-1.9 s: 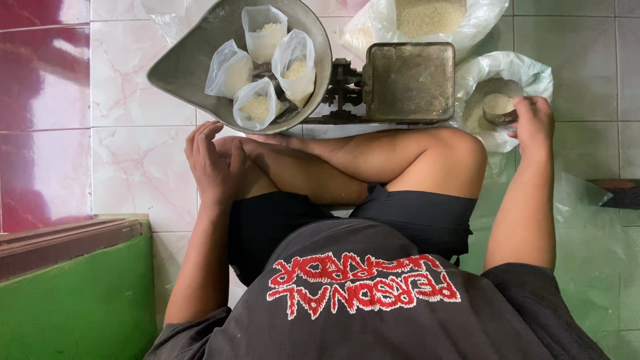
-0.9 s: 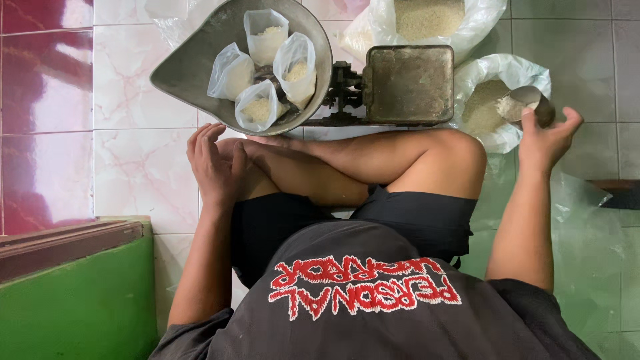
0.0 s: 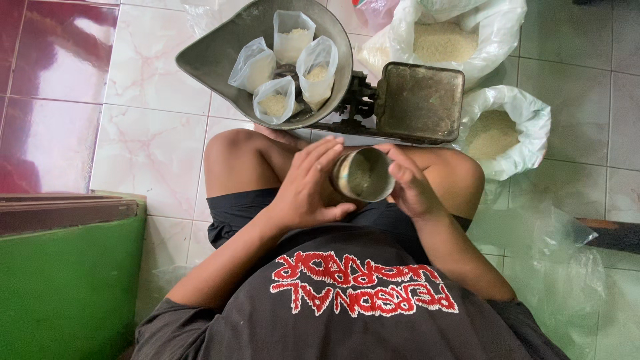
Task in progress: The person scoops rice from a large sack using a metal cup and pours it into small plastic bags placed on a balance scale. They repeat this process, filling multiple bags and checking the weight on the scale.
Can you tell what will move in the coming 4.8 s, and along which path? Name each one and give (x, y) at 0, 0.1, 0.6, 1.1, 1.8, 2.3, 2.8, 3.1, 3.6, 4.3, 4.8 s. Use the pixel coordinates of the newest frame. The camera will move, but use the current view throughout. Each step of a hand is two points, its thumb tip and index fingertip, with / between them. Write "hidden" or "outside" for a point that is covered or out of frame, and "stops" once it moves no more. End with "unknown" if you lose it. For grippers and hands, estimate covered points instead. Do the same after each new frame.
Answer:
metal cup: (363, 175) (354, 175) (353, 182) (385, 170) (530, 138) (540, 135) (542, 134) (553, 133) (559, 131) (545, 127) (416, 145)
left hand: (357, 209)/(343, 147) (357, 205)/(344, 144) (358, 210)/(345, 153) (342, 204)/(337, 155) (292, 165)/(289, 146) (293, 164)/(289, 146) (295, 164)/(290, 146) (295, 164)/(289, 147) (294, 164)/(289, 147) (293, 164)/(288, 148) (252, 98)/(248, 84)
right hand: (394, 171)/(372, 155) (380, 165)/(366, 147) (350, 221)/(360, 148) (407, 174)/(396, 143) (521, 143)/(556, 132) (523, 141)/(561, 132) (525, 140)/(565, 129) (531, 137)/(569, 128) (535, 138)/(577, 128) (572, 139)/(554, 128) (444, 150)/(432, 128)

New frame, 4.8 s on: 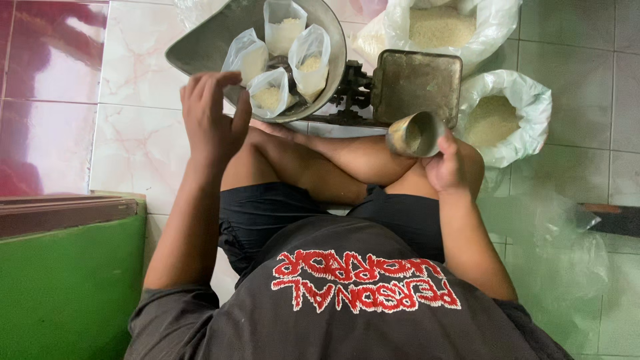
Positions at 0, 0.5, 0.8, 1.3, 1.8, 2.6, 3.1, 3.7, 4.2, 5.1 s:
metal cup: (414, 135) (409, 132) (409, 132) (357, 155) (212, 36) (221, 43) stops
left hand: (244, 92)/(239, 77) (253, 68)/(247, 73) (262, 56)/(250, 66) (360, 190)/(356, 110) (212, 58)/(185, 7) (210, 43)/(208, 16) (213, 43)/(220, 21) (210, 40)/(208, 17) (214, 38)/(217, 19) (209, 44)/(203, 18)
right hand: (442, 139)/(430, 117) (433, 135)/(424, 117) (434, 136)/(422, 119) (388, 149)/(365, 126) (405, 103)/(407, 94) (395, 103)/(399, 95) stops

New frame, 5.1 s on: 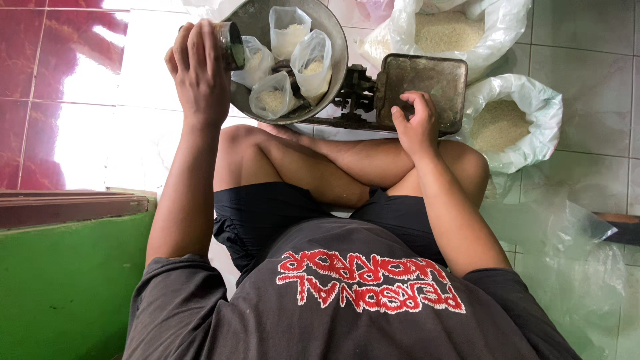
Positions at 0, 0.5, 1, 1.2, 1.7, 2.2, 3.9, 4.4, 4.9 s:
metal cup: (226, 46) (226, 47) (226, 46) (225, 47) (226, 46) (223, 42) (274, 6) (268, 3) (278, 16)
left hand: (214, 48)/(207, 23) (220, 49)/(221, 27) (212, 55)/(211, 23) (216, 48)/(217, 25) (213, 58)/(207, 19) (218, 63)/(196, 18) (259, 8)/outside (247, 6)/outside (275, 42)/outside

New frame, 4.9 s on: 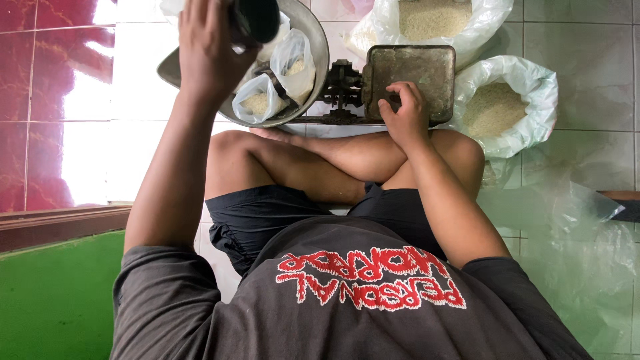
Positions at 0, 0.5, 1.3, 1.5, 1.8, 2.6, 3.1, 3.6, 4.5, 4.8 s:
metal cup: (252, 18) (284, 47) (288, 57) (334, 118) (352, 164) (490, 119) (495, 105) (497, 109) (354, 153) (288, 135)
left hand: (253, 44)/outside (282, 41)/(302, 23) (294, 85)/(259, 19) (331, 144)/(317, 78) (347, 185)/(352, 134) (325, 172)/(329, 148) (325, 176)/(328, 148) (324, 174)/(326, 150) (355, 184)/(333, 121) (295, 153)/(268, 109)
right hand: (384, 100)/(388, 91) (384, 100)/(388, 91) (392, 101)/(393, 93) (386, 112)/(378, 104) (374, 160)/(365, 140) (485, 122)/(510, 110) (479, 116)/(507, 102) (511, 111)/(512, 113) (377, 139)/(362, 129) (381, 114)/(381, 95)

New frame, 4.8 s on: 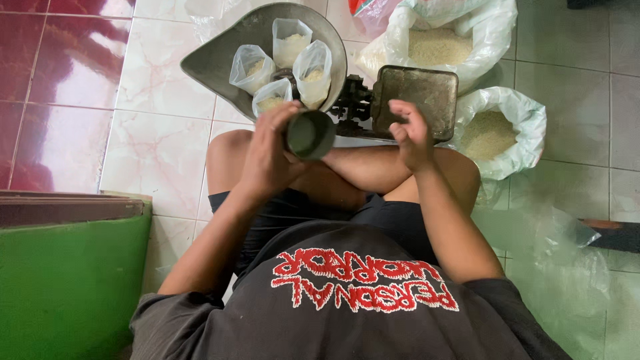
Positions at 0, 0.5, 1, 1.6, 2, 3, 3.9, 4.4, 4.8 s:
metal cup: (308, 135) (246, 91) (261, 97) (255, 94) (255, 94) (253, 95) (220, 50) (228, 54) (230, 55)
left hand: (311, 154)/(295, 108) (235, 108)/(242, 65) (245, 107)/(262, 76) (250, 95)/(266, 72) (245, 93)/(262, 68) (247, 95)/(259, 73) (208, 71)/(201, 25) (215, 52)/(223, 24) (220, 53)/(231, 32)
right hand: (392, 127)/(391, 109) (397, 115)/(399, 107) stops

